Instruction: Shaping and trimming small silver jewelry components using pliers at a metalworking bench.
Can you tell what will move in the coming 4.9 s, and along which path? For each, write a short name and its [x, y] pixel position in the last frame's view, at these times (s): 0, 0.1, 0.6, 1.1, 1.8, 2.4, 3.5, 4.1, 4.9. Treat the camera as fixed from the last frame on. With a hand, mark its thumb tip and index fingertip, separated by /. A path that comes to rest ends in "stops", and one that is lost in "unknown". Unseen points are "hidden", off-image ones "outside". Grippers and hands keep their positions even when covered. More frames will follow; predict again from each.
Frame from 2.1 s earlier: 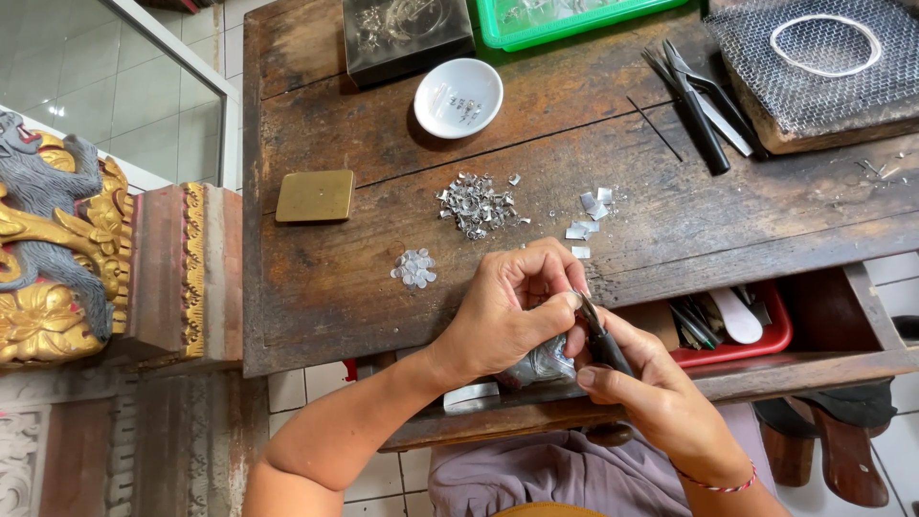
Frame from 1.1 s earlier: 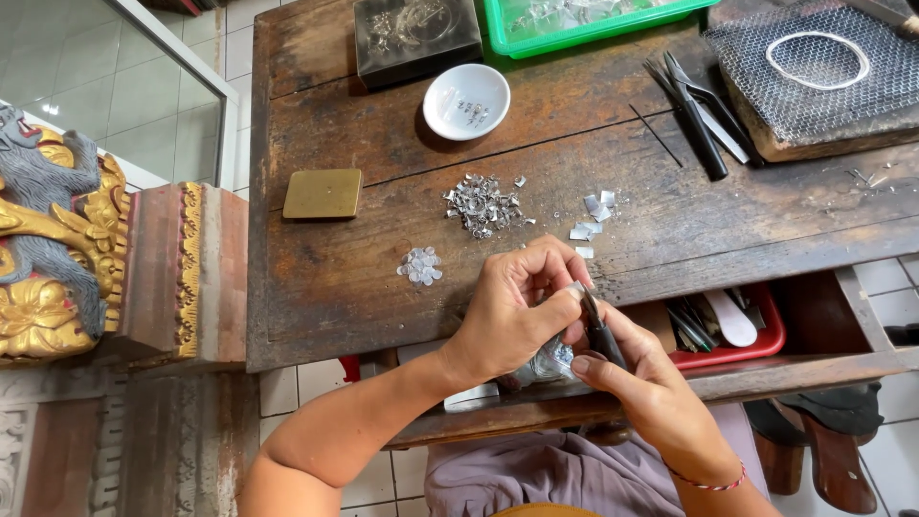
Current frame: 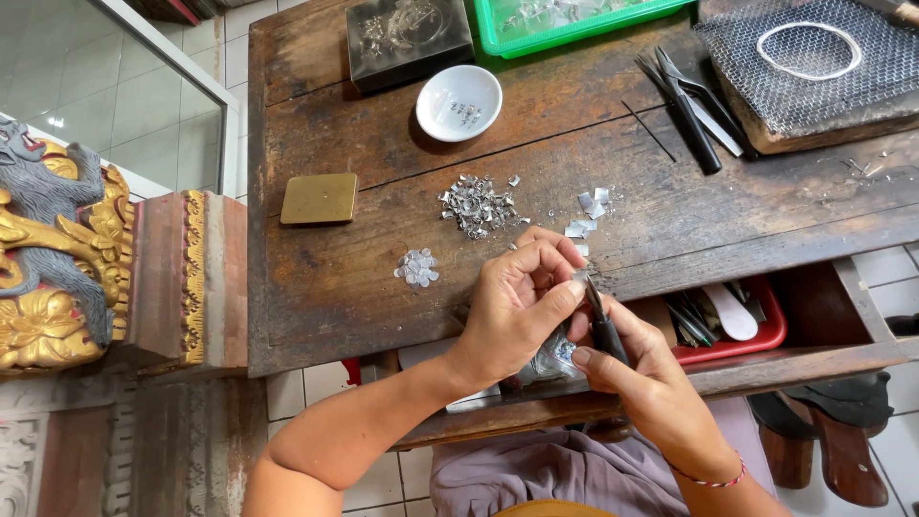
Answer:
right hand: [573, 353]/[572, 338] [572, 352]/[564, 334] [577, 366]/[569, 344] [580, 367]/[574, 352] [582, 365]/[570, 345] [580, 359]/[577, 342] [582, 365]/[574, 348] [581, 369]/[562, 329] [584, 368]/[579, 356]

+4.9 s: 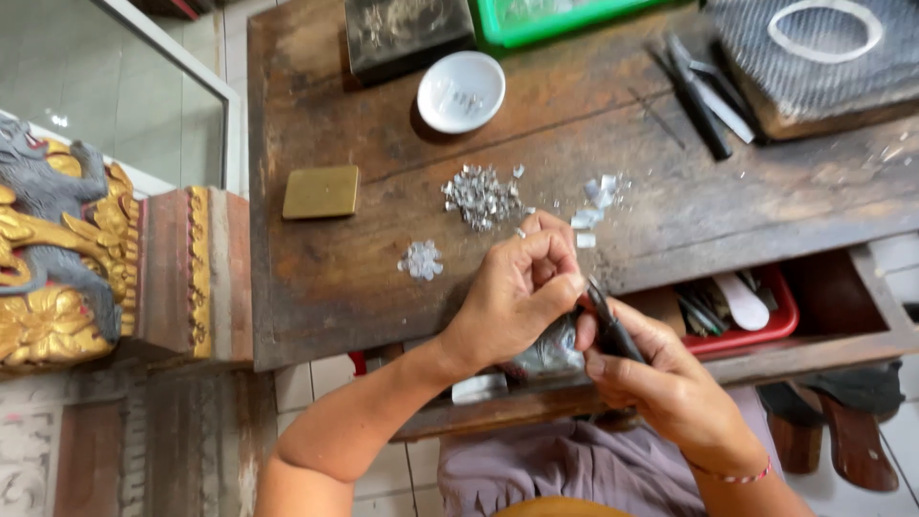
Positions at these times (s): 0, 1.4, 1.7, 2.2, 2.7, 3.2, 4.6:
black-handled cutting pliers: [613, 333] [608, 323] stops
left hand: [582, 277]/[566, 289] [571, 256]/[579, 284] [579, 275]/[574, 279] [575, 273]/[558, 287] [572, 287]/[557, 299] [568, 294]/[558, 302] [585, 275]/[567, 291]
right hand: [588, 360]/[582, 348] [578, 345]/[562, 281] [575, 337]/[582, 331] [571, 346]/[564, 331] [574, 352]/[563, 330] [576, 355]/[565, 337] [579, 348]/[567, 329]

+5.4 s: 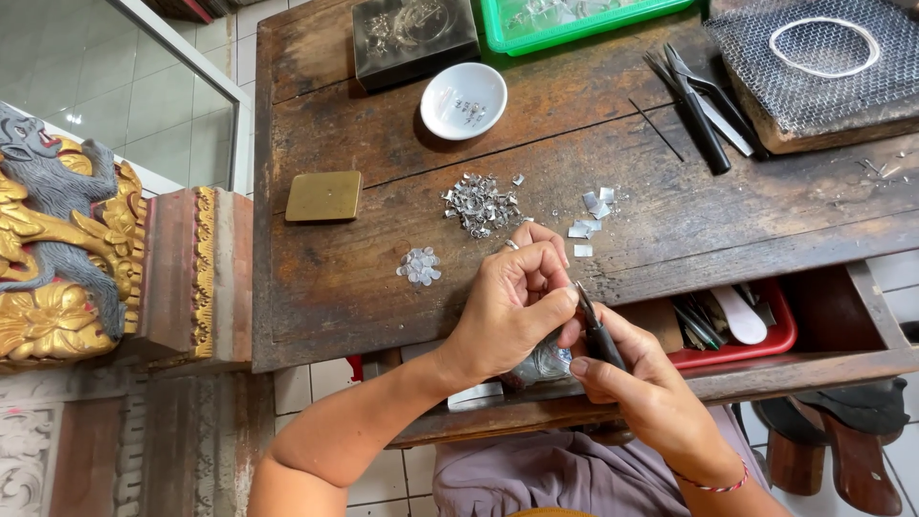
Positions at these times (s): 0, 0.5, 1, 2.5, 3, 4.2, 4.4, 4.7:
black-handled cutting pliers: [599, 337] [599, 339] [601, 340] [589, 317] [595, 315] [589, 325] [590, 324] [595, 329]
small silver disc: [574, 289] [574, 291] [573, 293] [552, 267] [563, 259] [558, 271] stops
left hand: [576, 298]/[558, 310] [569, 302]/[558, 310] [574, 304]/[553, 311] [554, 282]/[537, 291] [565, 261]/[546, 276] [557, 292]/[544, 299] stops
right hand: [570, 364]/[563, 347] [572, 363]/[563, 346] [575, 367]/[566, 355] [563, 345]/[555, 326] [567, 338]/[565, 326] [560, 351]/[546, 322] [560, 347]/[546, 323] [568, 352]/[558, 339]

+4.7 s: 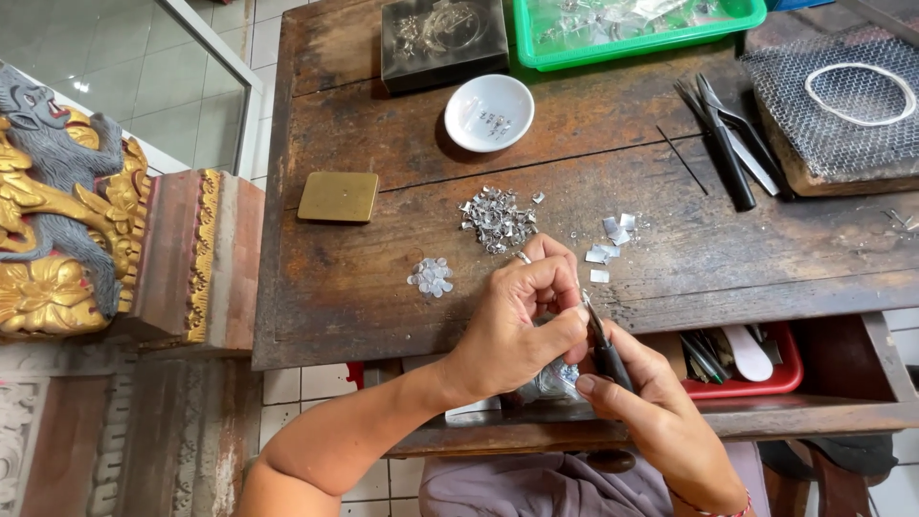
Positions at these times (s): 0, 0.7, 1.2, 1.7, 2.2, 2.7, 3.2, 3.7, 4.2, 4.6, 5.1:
black-handled cutting pliers: [607, 358] [619, 361] [612, 362] [617, 362] [613, 361] [615, 361] [612, 363] [615, 357] [632, 364] stops
small silver disc: [584, 300] [599, 304] [594, 309] [596, 308] [594, 311] [594, 309] [587, 312] [579, 295] [573, 279] [568, 268] [568, 266]
left hand: [583, 320]/[569, 330] [601, 310]/[583, 320] [596, 313]/[574, 330] [598, 308]/[581, 322] [597, 312]/[578, 329] [597, 310]/[576, 327] [585, 323]/[572, 332] [579, 309]/[568, 320] [559, 282]/[550, 286] [560, 244]/[568, 221] [567, 272]/[565, 261]
right hand: [578, 378]/[568, 364] [585, 379]/[583, 370] [582, 384]/[573, 362] [586, 385]/[580, 368] [584, 383]/[574, 362] [587, 387]/[579, 369] [583, 385]/[575, 370] [589, 384]/[584, 375] [599, 379]/[602, 370] stops

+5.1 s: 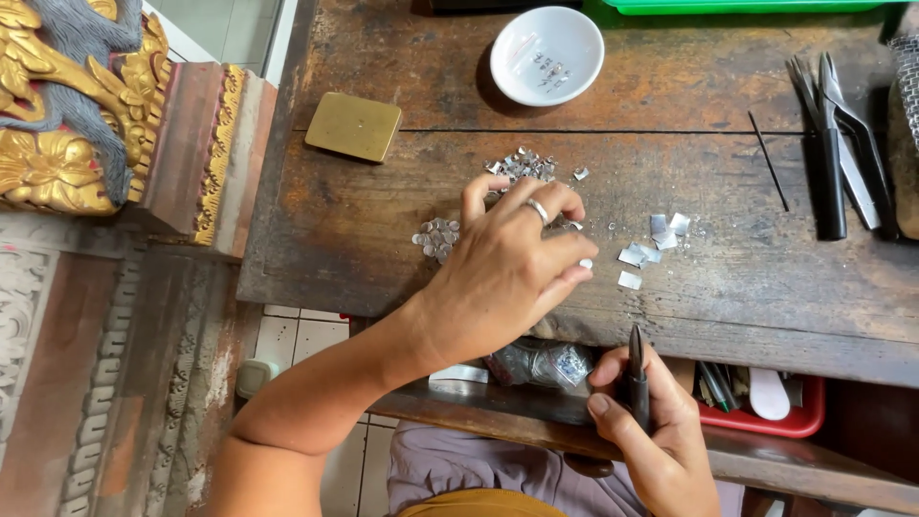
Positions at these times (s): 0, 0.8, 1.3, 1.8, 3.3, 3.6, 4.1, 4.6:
black-handled cutting pliers: [636, 386] [651, 389] [643, 383] [650, 388] [808, 399] [714, 399] [720, 407] [694, 411]
small silver disc: [586, 264] [608, 283] [624, 297] [622, 293] [622, 297] [624, 306] [625, 314] [630, 318]
left hand: [583, 271]/[584, 260] [602, 293]/[593, 289] [612, 318]/[612, 275] [618, 314]/[608, 276] [619, 320]/[620, 284] [621, 331]/[623, 306] [597, 309]/[627, 292] [620, 328]/[622, 300]
right hand: [596, 395]/[597, 383] [605, 389]/[612, 380] [598, 381]/[605, 374] [602, 383]/[613, 375] [733, 406]/[774, 369] [655, 381]/[676, 364] [665, 397]/[688, 365] [645, 392]/[661, 373]

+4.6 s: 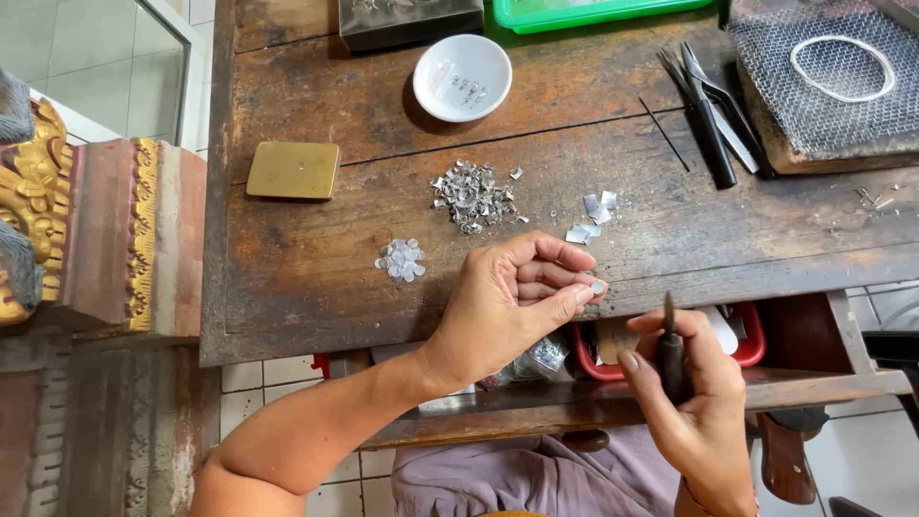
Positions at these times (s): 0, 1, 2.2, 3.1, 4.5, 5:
black-handled cutting pliers: [671, 356] [627, 344] [628, 347] [624, 349] [621, 348] [615, 335]
small silver disc: [597, 287] [599, 298] [601, 302] [599, 307] [598, 304] [589, 290]
left hand: [592, 296]/[587, 272] [597, 311]/[593, 280] [600, 313]/[587, 282] [598, 315]/[577, 278] [594, 312]/[567, 274] [583, 295]/[556, 262]
right hand: [626, 351]/[635, 330] [616, 333]/[618, 300] [615, 336]/[616, 301] [610, 339]/[614, 307] [623, 357]/[610, 308] [618, 355]/[601, 296]

